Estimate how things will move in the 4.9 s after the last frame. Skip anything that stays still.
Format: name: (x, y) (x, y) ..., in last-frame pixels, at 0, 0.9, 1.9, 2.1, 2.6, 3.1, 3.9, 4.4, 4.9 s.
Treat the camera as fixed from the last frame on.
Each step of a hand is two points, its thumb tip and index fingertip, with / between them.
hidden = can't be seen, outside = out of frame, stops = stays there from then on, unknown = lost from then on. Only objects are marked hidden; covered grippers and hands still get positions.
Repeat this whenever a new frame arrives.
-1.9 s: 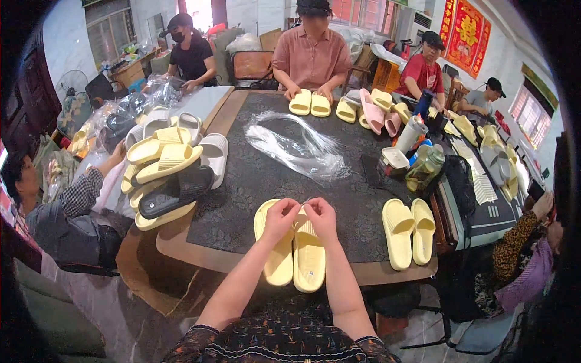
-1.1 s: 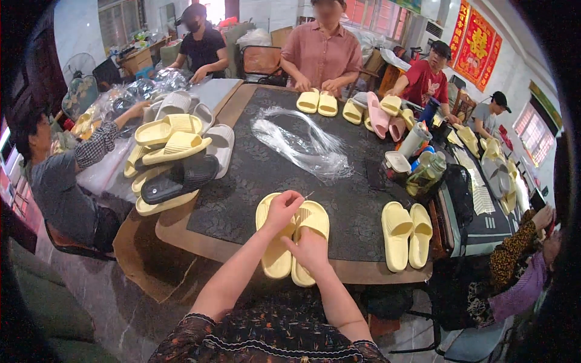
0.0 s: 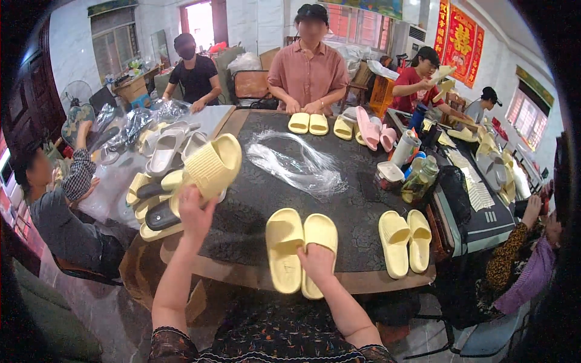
yellow slipper: (285, 250) (399, 225) (380, 221) stops
yellow slipper: (319, 247) (426, 220) (419, 231) stops
yellow slipper: (202, 169) (257, 227) (271, 260) (271, 261) (270, 269) stops
yellow slipper: (214, 169) (294, 265) (303, 269) stops
left hand: (215, 199)/(202, 191) (253, 224)/(250, 207) (263, 249)/(258, 235) (277, 232)/(272, 222) (300, 223)/(299, 221) (293, 224)/(293, 220) stops
right hand: (299, 249)/(308, 254) (413, 223)/(422, 225) (296, 247)/(305, 231) (292, 236)/(302, 225) (311, 218)/(311, 218) (303, 222)/(303, 221) stops

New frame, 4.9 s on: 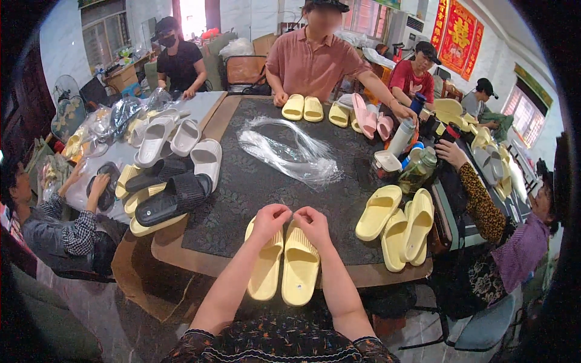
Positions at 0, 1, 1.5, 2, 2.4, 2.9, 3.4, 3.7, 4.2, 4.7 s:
yellow slipper: (300, 263) (300, 263) (300, 263) (300, 263) (300, 263) (300, 263) (300, 263) (300, 257) (301, 245) (300, 244)
left hand: (289, 212)/(287, 210) (291, 212)/(289, 211) (289, 210)/(287, 207) (292, 215)/(290, 214) (292, 214)/(289, 214) (291, 211)/(288, 212) (288, 206)/(286, 208) (284, 203)/(283, 206) (227, 193)/(227, 179) (174, 183)/(164, 165)
right hand: (299, 215)/(301, 214) (300, 215)/(301, 215) (302, 212)/(304, 212) (298, 215)/(300, 213) (302, 214)/(303, 213) (299, 215)/(301, 215) (316, 210)/(318, 208) (293, 263)/(305, 257) (279, 250)/(292, 250) (280, 250)/(293, 250)

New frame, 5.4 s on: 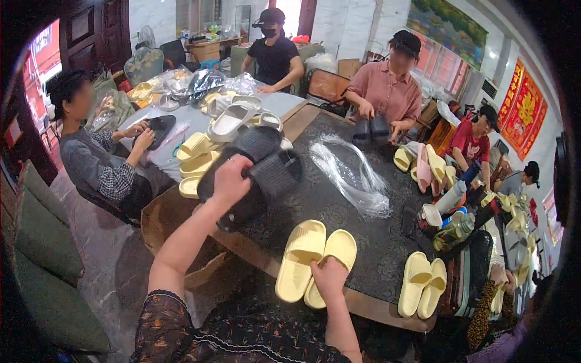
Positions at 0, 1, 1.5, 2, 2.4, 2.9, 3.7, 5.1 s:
yellow slipper: (300, 260) (389, 288) (414, 272) (413, 282) stops
yellow slipper: (334, 261) (419, 283) (432, 276) stops
black slipper: (241, 158) (305, 240) (305, 244) (304, 252) (306, 262) (298, 267) stops
black slipper: (264, 187) (330, 282) (330, 282) (327, 281) (332, 281) (328, 278) stops
left hand: (247, 177)/(249, 166) (301, 250)/(304, 231) (308, 243)/(313, 222) (315, 246)/(317, 227) (313, 261)/(317, 236) (344, 229)/(344, 223) (338, 224)/(336, 223) (335, 225)/(334, 223)
right hand: (314, 263)/(324, 266) (408, 291)/(414, 292) (413, 270)/(425, 261) (344, 255)/(351, 254) (339, 238)/(344, 242) (346, 224)/(344, 228) (339, 229)/(339, 228) (339, 230)/(341, 230)

